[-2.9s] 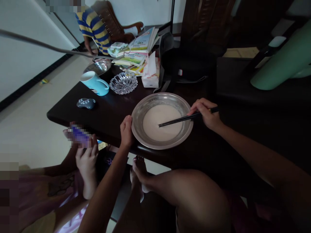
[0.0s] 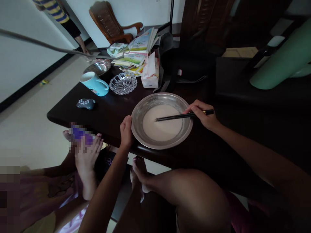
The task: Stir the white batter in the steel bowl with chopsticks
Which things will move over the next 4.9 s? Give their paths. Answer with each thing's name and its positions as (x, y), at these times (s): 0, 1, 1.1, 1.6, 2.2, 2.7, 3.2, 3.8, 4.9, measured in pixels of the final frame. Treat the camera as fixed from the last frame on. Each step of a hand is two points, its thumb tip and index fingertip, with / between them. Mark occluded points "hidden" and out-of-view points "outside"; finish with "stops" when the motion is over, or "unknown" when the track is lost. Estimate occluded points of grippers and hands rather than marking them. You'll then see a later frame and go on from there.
pair of black chopsticks: (185, 116) (188, 114) (194, 114) (186, 116) (186, 117) (194, 115) (187, 114) (187, 118) (194, 112)
right hand: (193, 105)/(189, 111) (197, 103)/(191, 109) (204, 99)/(195, 106) (196, 104)/(191, 109) (197, 104)/(190, 110) (204, 99)/(196, 107) (196, 103)/(191, 109) (197, 104)/(191, 111) (203, 98)/(196, 106)

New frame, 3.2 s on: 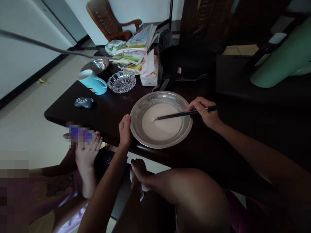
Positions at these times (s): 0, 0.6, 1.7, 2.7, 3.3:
pair of black chopsticks: (186, 113) (186, 117) (194, 111) (195, 113) (192, 111)
right hand: (196, 102)/(191, 108) (196, 103)/(190, 110) (203, 97)/(196, 105) stops

